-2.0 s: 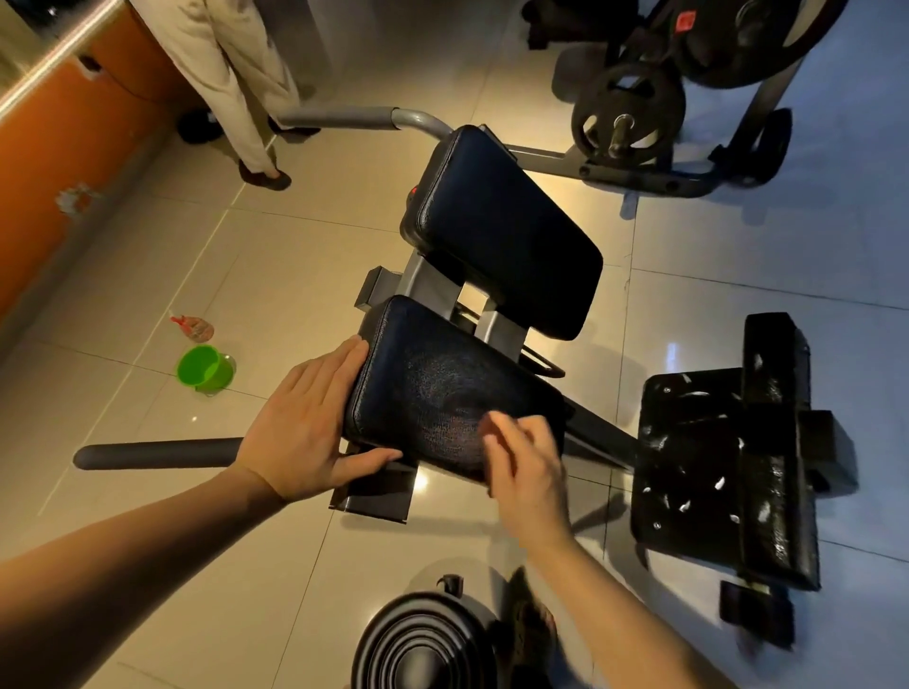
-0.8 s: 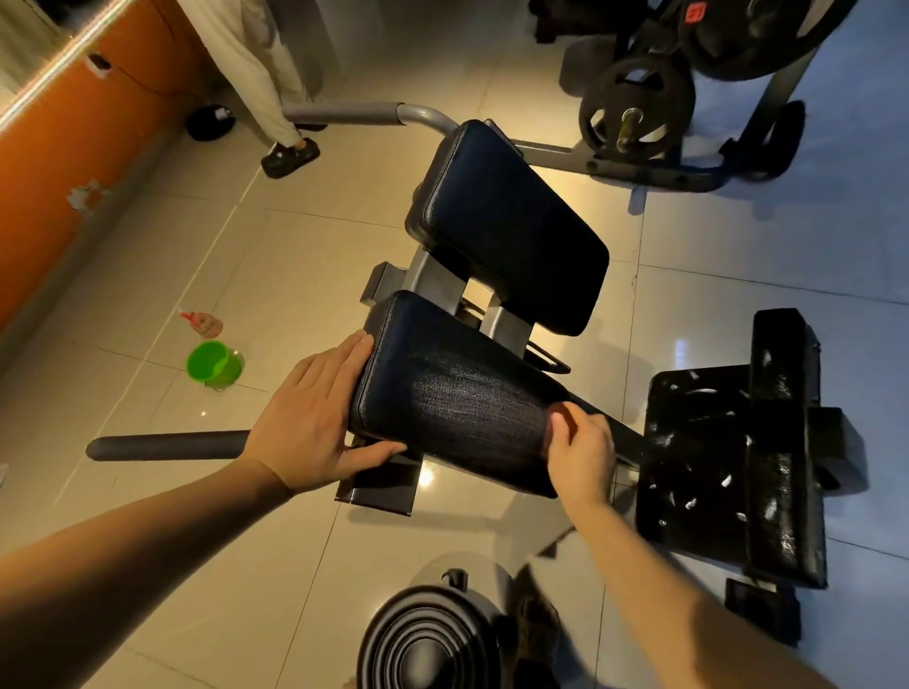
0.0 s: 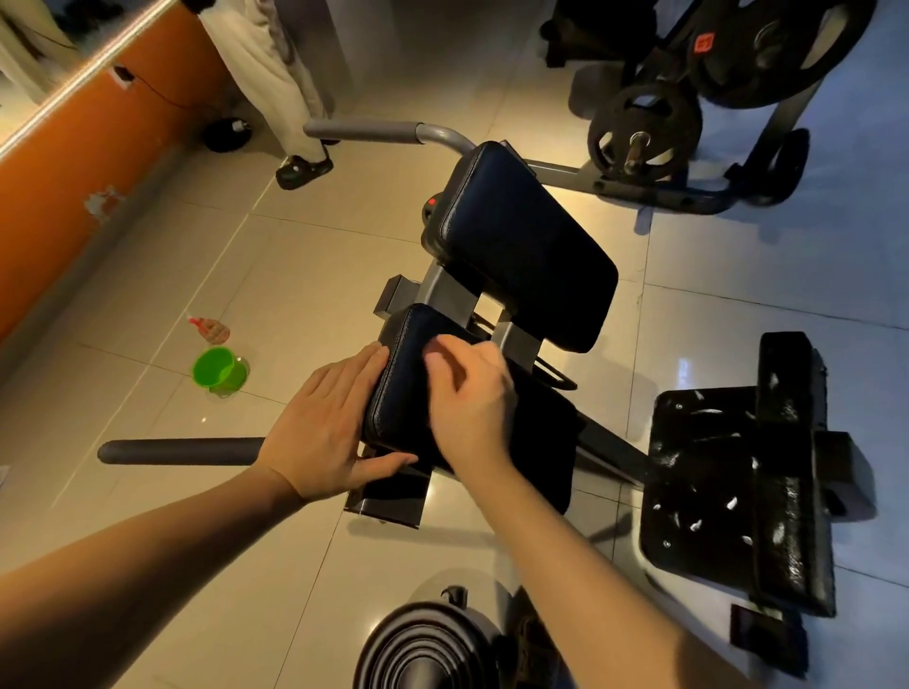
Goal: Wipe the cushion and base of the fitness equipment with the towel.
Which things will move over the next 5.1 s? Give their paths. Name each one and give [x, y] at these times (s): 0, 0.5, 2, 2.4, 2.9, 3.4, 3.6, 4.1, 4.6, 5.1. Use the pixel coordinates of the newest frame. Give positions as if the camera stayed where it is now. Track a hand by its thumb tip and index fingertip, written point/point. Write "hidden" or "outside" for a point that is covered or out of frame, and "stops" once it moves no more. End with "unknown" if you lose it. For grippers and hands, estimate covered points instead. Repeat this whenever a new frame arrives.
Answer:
reddish-brown towel: [438, 364] [506, 382] [566, 490] [475, 425] [441, 408] [426, 378] [530, 413] [529, 411] [534, 439] [562, 467]
left hand: [416, 452]/[385, 350] [415, 452]/[384, 349] [415, 450]/[385, 349] [404, 461]/[391, 349] [385, 442]/[378, 350] stops
right hand: [439, 355]/[443, 340] [508, 377]/[505, 370] [573, 476]/[570, 466] [482, 422]/[482, 402] [446, 393]/[443, 374] [435, 364]/[437, 347] [537, 399]/[535, 391] [538, 396]/[538, 387] [540, 429]/[542, 417] [566, 458]/[567, 449]

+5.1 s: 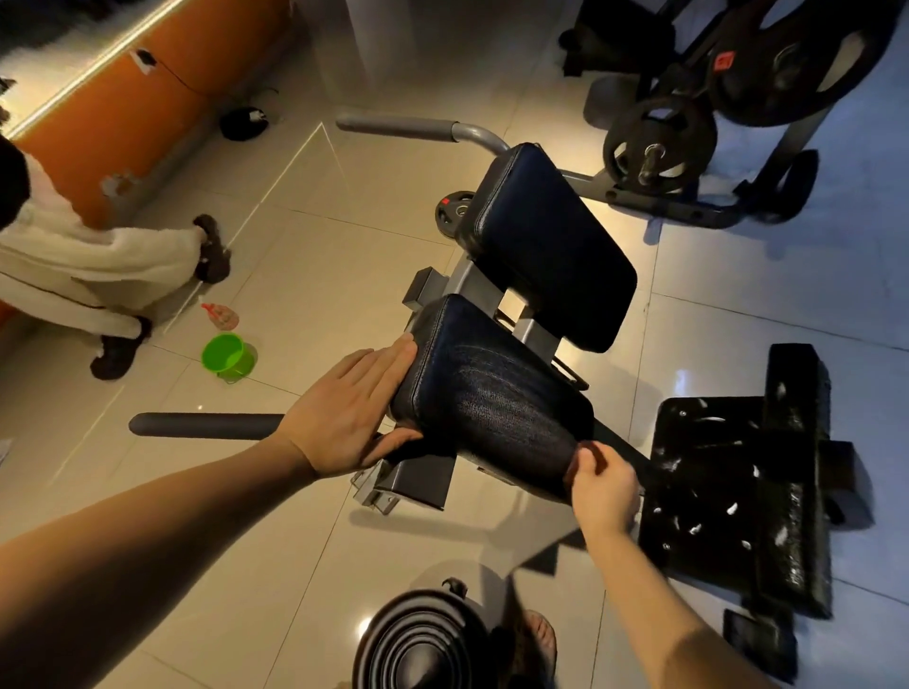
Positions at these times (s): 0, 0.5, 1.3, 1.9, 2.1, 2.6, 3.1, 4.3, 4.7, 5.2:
reddish-brown towel: [579, 460] [561, 449] [526, 349] [489, 365] [542, 435] [517, 442] [521, 406] [557, 430] [460, 386] [465, 380]
right hand: [584, 451]/[584, 444] [567, 435]/[568, 422] [526, 346]/[523, 341] [492, 362]/[489, 348] [544, 433]/[543, 413] [523, 431]/[518, 412] [536, 391]/[541, 387] [564, 422]/[566, 414] [465, 377]/[467, 357] [471, 371]/[472, 354]

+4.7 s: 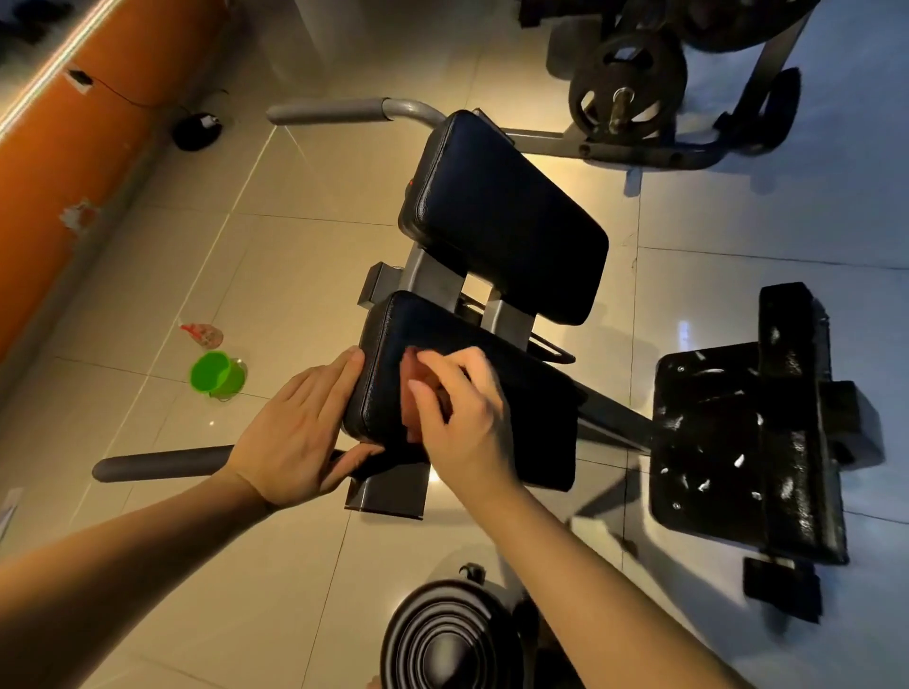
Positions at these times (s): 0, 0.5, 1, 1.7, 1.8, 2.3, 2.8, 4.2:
reddish-brown towel: [416, 391] [422, 383] [443, 401] [567, 408] [486, 379] [441, 389] [484, 391] [540, 367]
right hand: [420, 380]/[421, 358] [427, 373]/[427, 353] [450, 394]/[447, 375] [565, 407]/[568, 399] [488, 373]/[492, 359] [444, 375]/[449, 350] [497, 374]/[495, 360] [535, 365]/[540, 362]

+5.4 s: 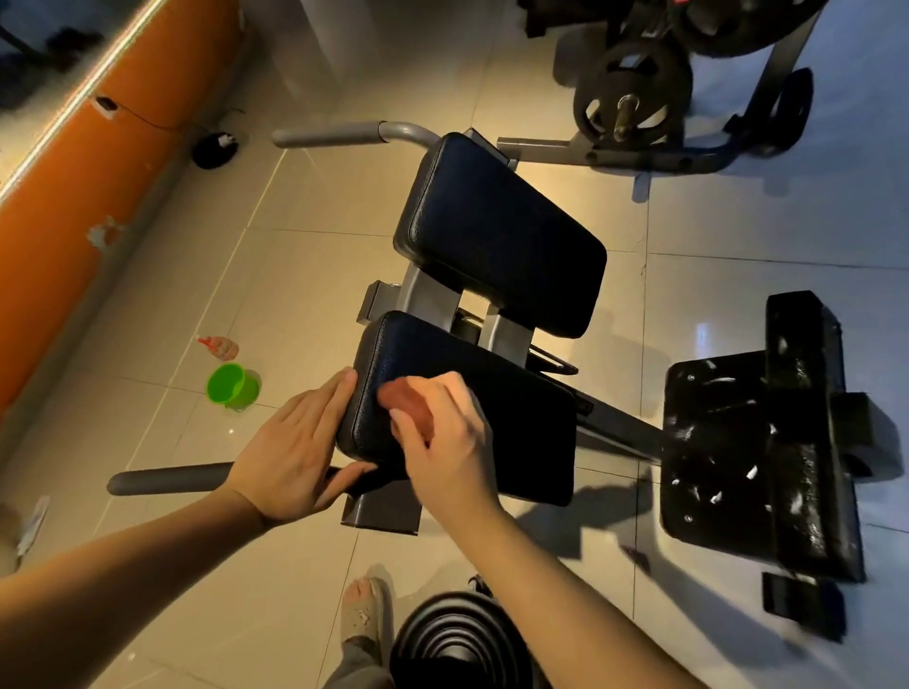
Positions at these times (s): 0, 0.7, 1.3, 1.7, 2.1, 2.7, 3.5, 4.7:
reddish-brown towel: [405, 405] [560, 548] outside outside outside [800, 667] [709, 648] [721, 589]
left hand: [375, 459]/[354, 371] [369, 458]/[355, 364] outside outside outside/[876, 676] [851, 676]/[803, 639] [723, 642]/[754, 642] [717, 550]/[722, 552]
right hand: [401, 407]/[405, 384] [576, 519]/[582, 523] outside outside outside [830, 678]/[824, 669] [740, 679]/[740, 671] [733, 612]/[740, 611]

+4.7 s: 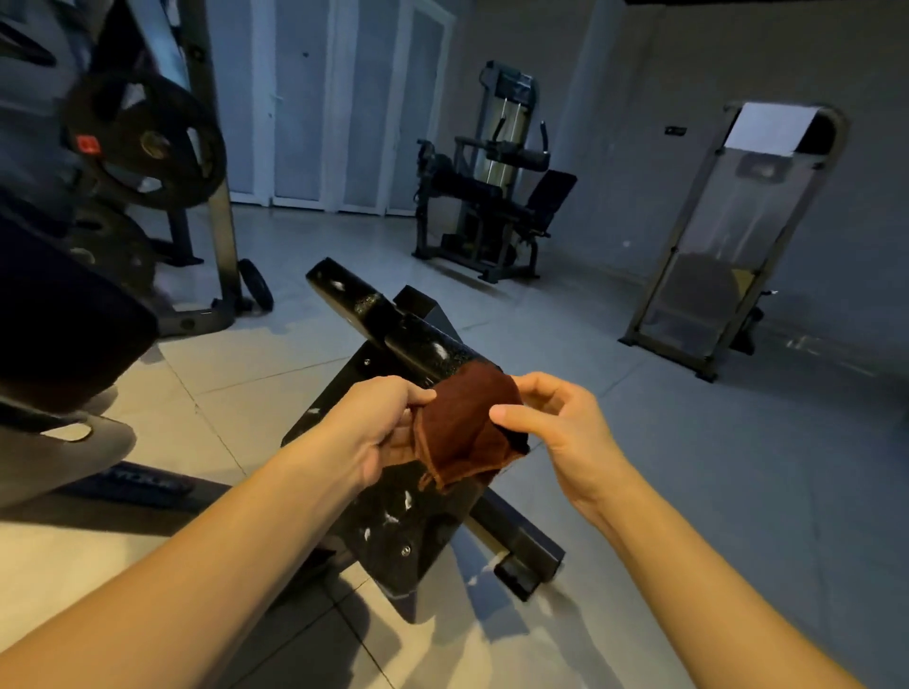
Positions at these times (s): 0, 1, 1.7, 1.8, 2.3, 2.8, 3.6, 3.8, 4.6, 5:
reddish-brown towel: [467, 423] [369, 308] [406, 314] [411, 320] [430, 336] [423, 337] [464, 359] [416, 337] [448, 358] [467, 368]
left hand: [431, 402]/[437, 402] [382, 314]/[371, 300] [425, 315]/[409, 307] [422, 318]/[409, 308] [428, 340]/[427, 322] [425, 335]/[419, 323] [468, 369]/[468, 351] [422, 338]/[417, 325] [444, 362]/[448, 345] [465, 378]/[474, 357]
right hand: [493, 412]/[494, 398] [501, 346]/[500, 337] [489, 358]/[484, 360] [489, 360]/[485, 361] [491, 366]/[488, 361] [494, 375]/[487, 360] [508, 361]/[490, 361] [506, 361]/[489, 362] [518, 349]/[496, 361] [516, 350]/[494, 363]

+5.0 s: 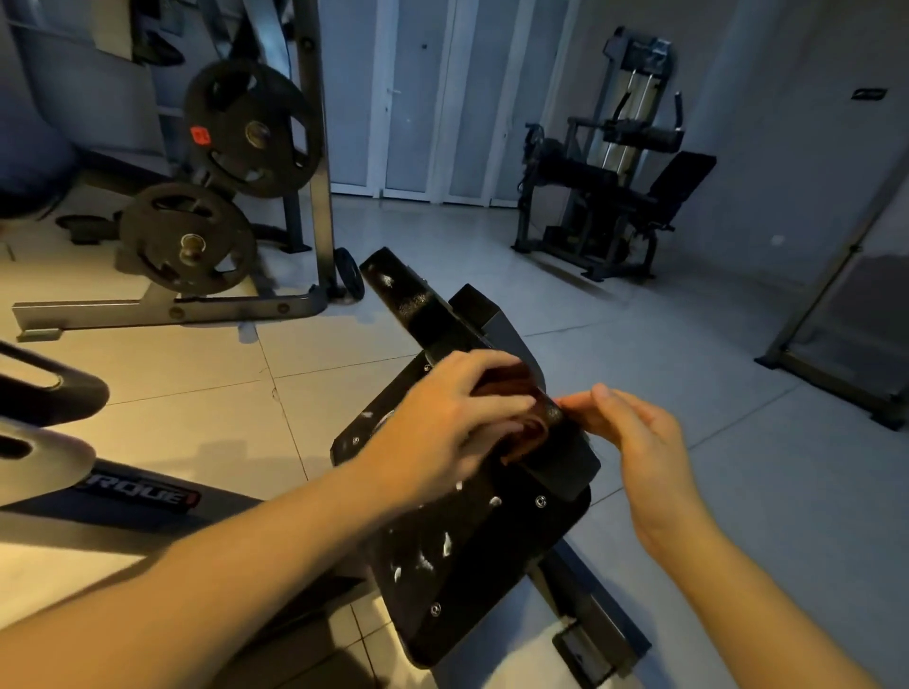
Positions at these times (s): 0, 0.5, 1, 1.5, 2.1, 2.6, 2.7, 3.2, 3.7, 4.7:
reddish-brown towel: [517, 412] [503, 420] [521, 417] [495, 416] [443, 364] [489, 396] [471, 379] [412, 442] [428, 421] [433, 396]
left hand: [511, 427]/[530, 397] [515, 438]/[521, 410] [517, 435]/[541, 397] [486, 417]/[503, 384] [438, 350]/[447, 331] [473, 394]/[487, 377] [458, 378]/[469, 360] [393, 418]/[407, 421] [410, 408]/[413, 407] [430, 388]/[427, 375]
right hand: [597, 393]/[560, 407] [589, 388]/[557, 405] [590, 390]/[556, 407] [588, 394]/[555, 408] [563, 432]/[554, 400] [560, 445]/[554, 403] [554, 452]/[555, 402] stops

